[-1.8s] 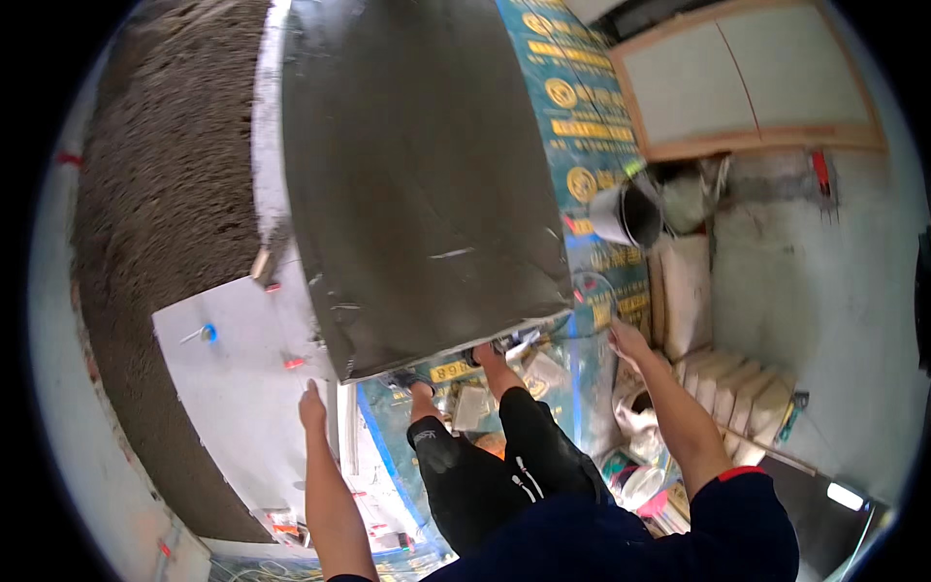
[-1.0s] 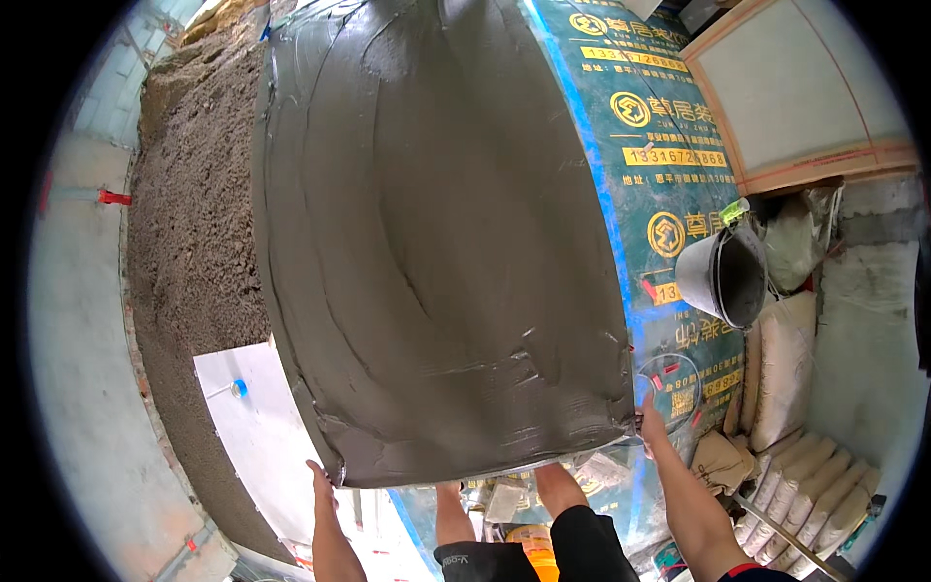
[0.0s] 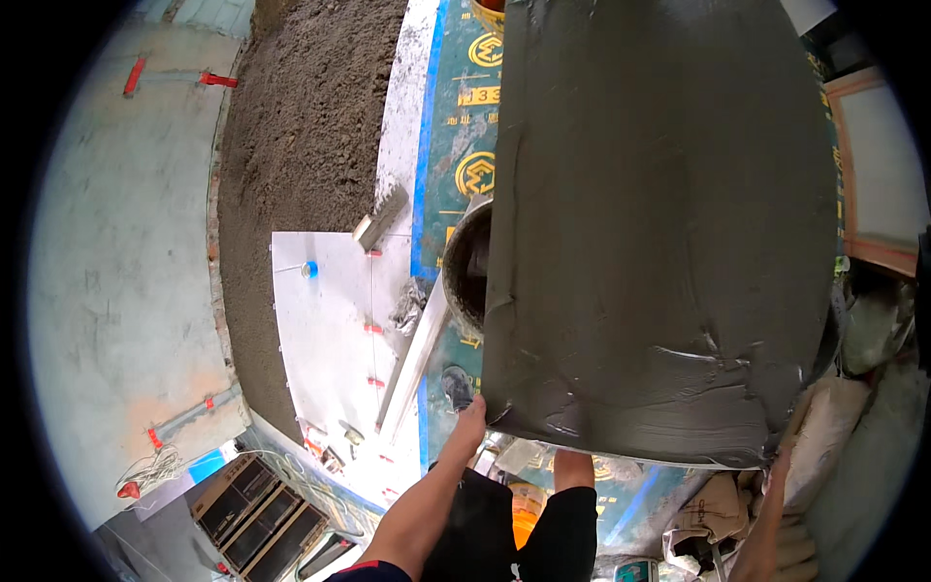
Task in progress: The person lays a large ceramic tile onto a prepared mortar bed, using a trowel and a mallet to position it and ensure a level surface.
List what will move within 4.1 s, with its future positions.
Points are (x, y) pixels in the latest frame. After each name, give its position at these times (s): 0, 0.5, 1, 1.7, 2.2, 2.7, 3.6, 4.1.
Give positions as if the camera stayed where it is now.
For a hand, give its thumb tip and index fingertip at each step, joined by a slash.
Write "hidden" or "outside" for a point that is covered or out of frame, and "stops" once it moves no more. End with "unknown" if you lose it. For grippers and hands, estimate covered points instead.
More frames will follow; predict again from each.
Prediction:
large grey ceramic tile: (662, 211) (666, 237) (477, 304) (277, 399) (176, 498) (141, 560) (112, 508) (151, 408)
left hand: (479, 398)/(481, 400) (475, 401)/(479, 404) (403, 416)/(416, 406) (306, 402)/(334, 405) (206, 519)/(209, 516) outside outside (168, 509)/(176, 510)
right hand: (791, 439)/(774, 443) (806, 473)/(785, 474) outside outside (159, 581)/(175, 580) unknown

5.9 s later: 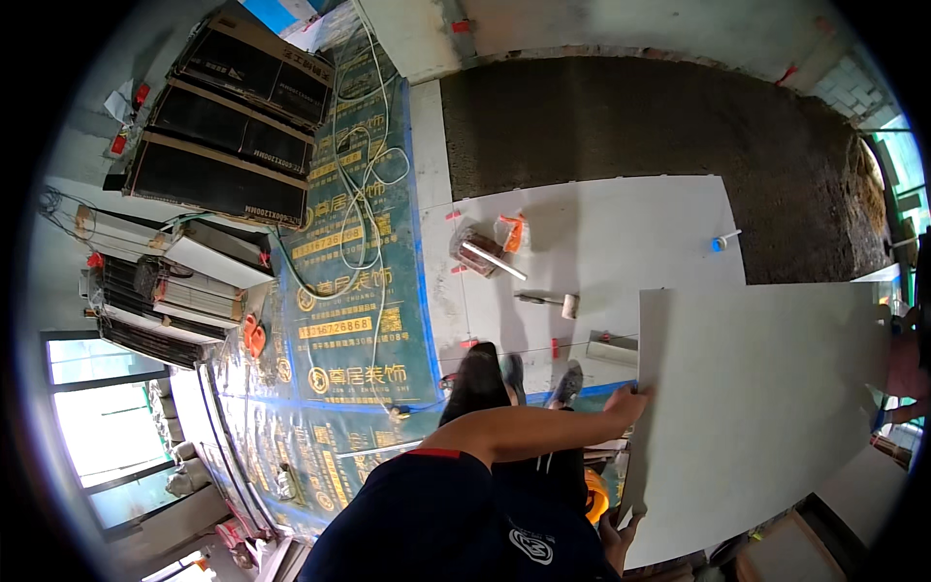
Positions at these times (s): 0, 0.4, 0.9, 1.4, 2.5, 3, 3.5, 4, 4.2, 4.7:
large grey ceramic tile: (764, 400) (658, 302) (559, 135) (482, 54) (513, 80) (504, 89) (509, 87) (510, 93) stops
left hand: (653, 388)/(638, 394) (451, 208)/(455, 223) (359, 70)/(368, 79) (363, 30)/(364, 38) (451, 51)/(448, 52) (476, 53)/(477, 55) (472, 58)/(472, 60) stops
right hand: (640, 510)/(622, 506) (476, 366)/(465, 358) (357, 158)/(355, 167) (360, 73)/(358, 71) (452, 70)/(451, 73) (466, 80)/(465, 83) (461, 90)/(461, 90) (461, 96)/(459, 98) stops

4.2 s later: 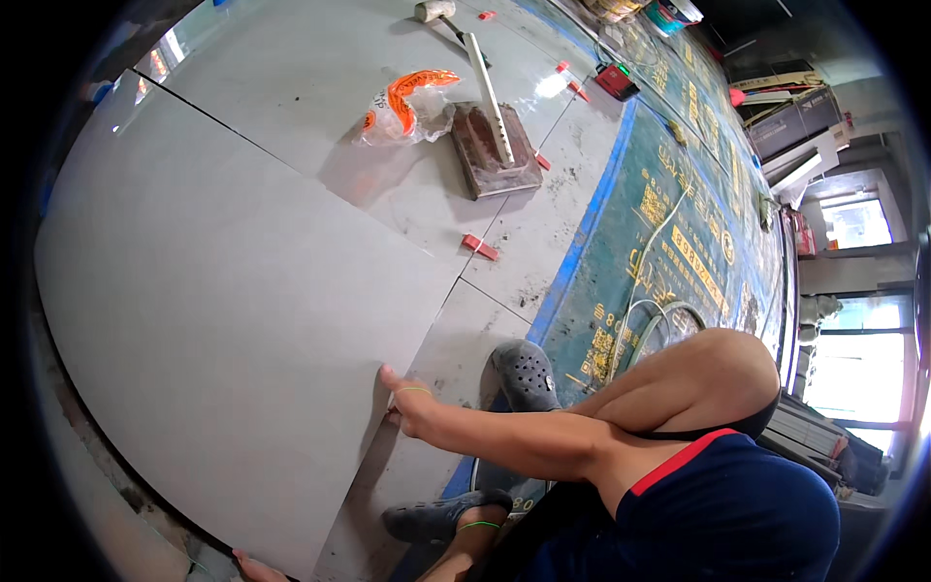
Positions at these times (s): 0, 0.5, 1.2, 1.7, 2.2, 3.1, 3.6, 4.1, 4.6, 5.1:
large grey ceramic tile: (204, 298) (219, 308) (205, 389) (225, 466) (239, 472) (196, 338) (204, 263) stops
red-brown rubber beating trowel with white handle: (495, 148) (495, 148) (495, 148) (495, 148) (495, 148) (495, 148) (495, 148) (540, 100) (378, 238) (307, 189)
left hand: (232, 544)/(240, 536) (226, 540)/(235, 533) (214, 558)/(218, 555) outside outside (215, 546)/(207, 544) (274, 564)/(254, 550) (286, 530)/(262, 538) (289, 503)/(241, 524) (273, 489)/(245, 509)
right hand: (380, 367)/(383, 387) (373, 371)/(383, 386) (362, 479)/(358, 463) (337, 545)/(373, 552) (319, 547)/(353, 555) (524, 176)/(529, 170) (497, 81)/(489, 79) (583, 82)/(578, 75) (475, 267)/(453, 266) (323, 221)/(336, 236)

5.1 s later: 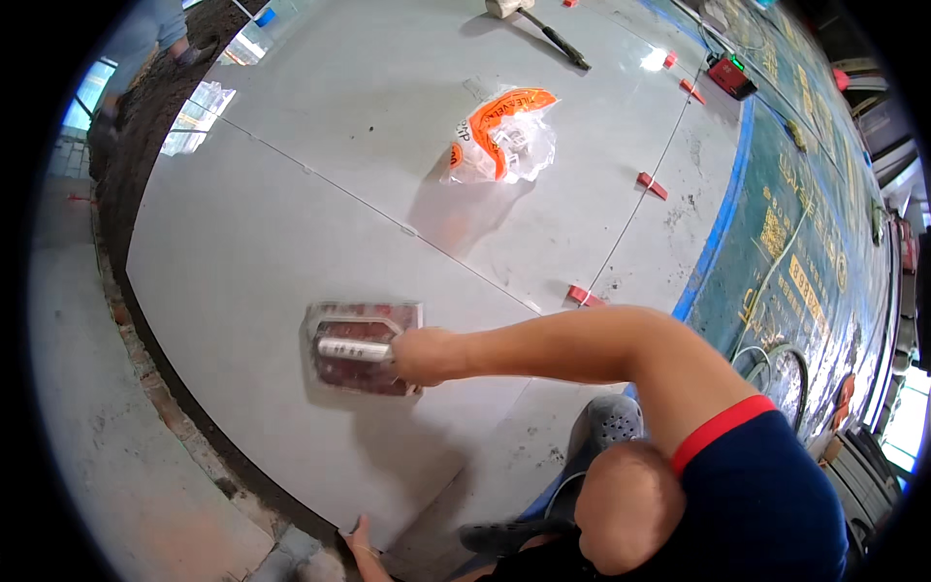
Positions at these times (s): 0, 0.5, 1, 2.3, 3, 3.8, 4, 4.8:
red-brown rubber beating trowel with white handle: (364, 348) (377, 358) (237, 474) (215, 318) (208, 263) (198, 291) (192, 293) (186, 294)
small clear plastic leveling clip: hidden hidden hidden hidden hidden (172, 194) (172, 194) (156, 165)
left hand: (363, 513)/(338, 520) (318, 540)/(300, 546) outside (206, 433)/(194, 443) (186, 402)/(177, 411) (169, 333)/(164, 352) (169, 330)/(164, 348) (163, 310)/(160, 324)
right hand: (382, 389)/(399, 387) (355, 459)/(368, 460) outside (193, 395)/(214, 396) (161, 278)/(175, 285) (156, 272)/(168, 267) (153, 268)/(166, 261) (153, 165)/(156, 168)

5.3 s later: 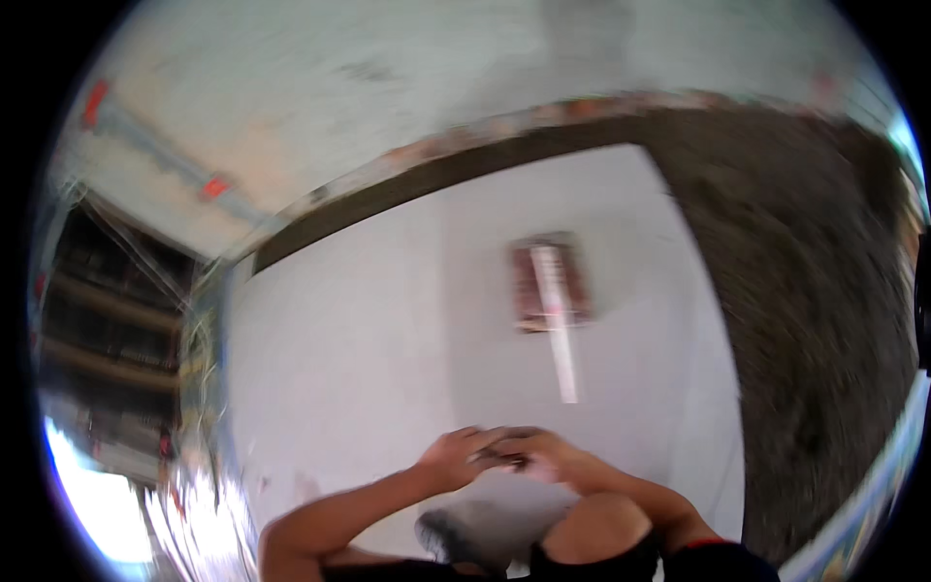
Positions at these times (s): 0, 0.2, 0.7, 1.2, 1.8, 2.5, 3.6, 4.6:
red-brown rubber beating trowel with white handle: (548, 284) (548, 284) (548, 284) (566, 324) (556, 312) (536, 307) (587, 313) (592, 306)
small clear plastic leveling clip: (498, 453) (494, 469) (364, 495) hidden hidden hidden hidden hidden
left hand: (508, 465)/(512, 429) (478, 484)/(486, 466) (355, 502)/(354, 501) (253, 516)/(231, 509) (386, 422)/(371, 396) (434, 464)/(411, 438) (532, 452)/(500, 422) (529, 451)/(498, 419)
right hand: (507, 449)/(496, 450) (485, 472)/(486, 470) (488, 448)/(486, 442) (542, 399)/(552, 410) (509, 371)/(526, 382) (515, 377)/(527, 397) (567, 403)/(582, 401) (592, 407)/(603, 396)

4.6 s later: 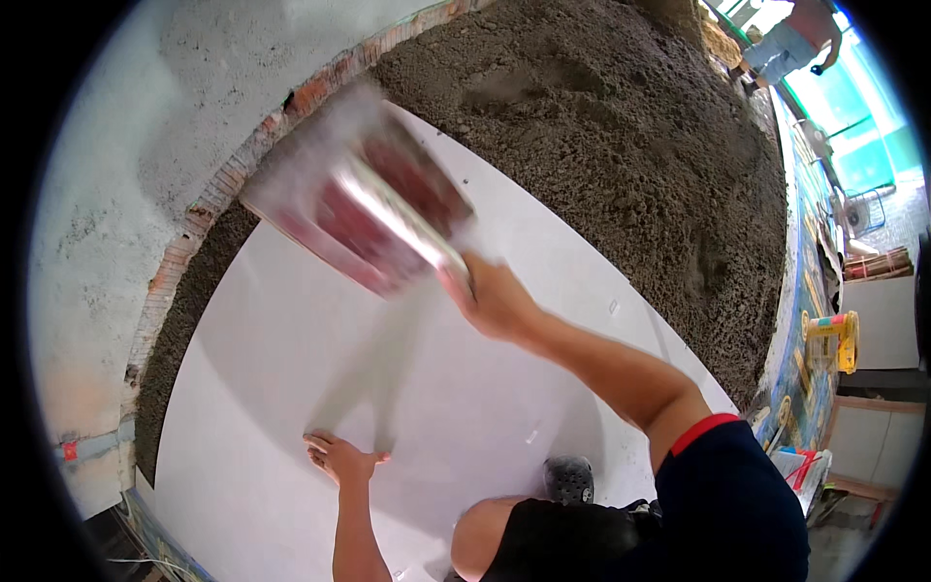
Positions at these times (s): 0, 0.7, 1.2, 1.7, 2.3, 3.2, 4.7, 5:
red-brown rubber beating trowel with white handle: (364, 196) (530, 305) (541, 297) hidden hidden hidden hidden hidden
left hand: (385, 458)/(311, 434) (380, 447)/(312, 417) (389, 435)/(318, 410) unknown
right hand: (434, 258)/(441, 254) (553, 325)/(558, 347) (567, 311)/(573, 339) unknown

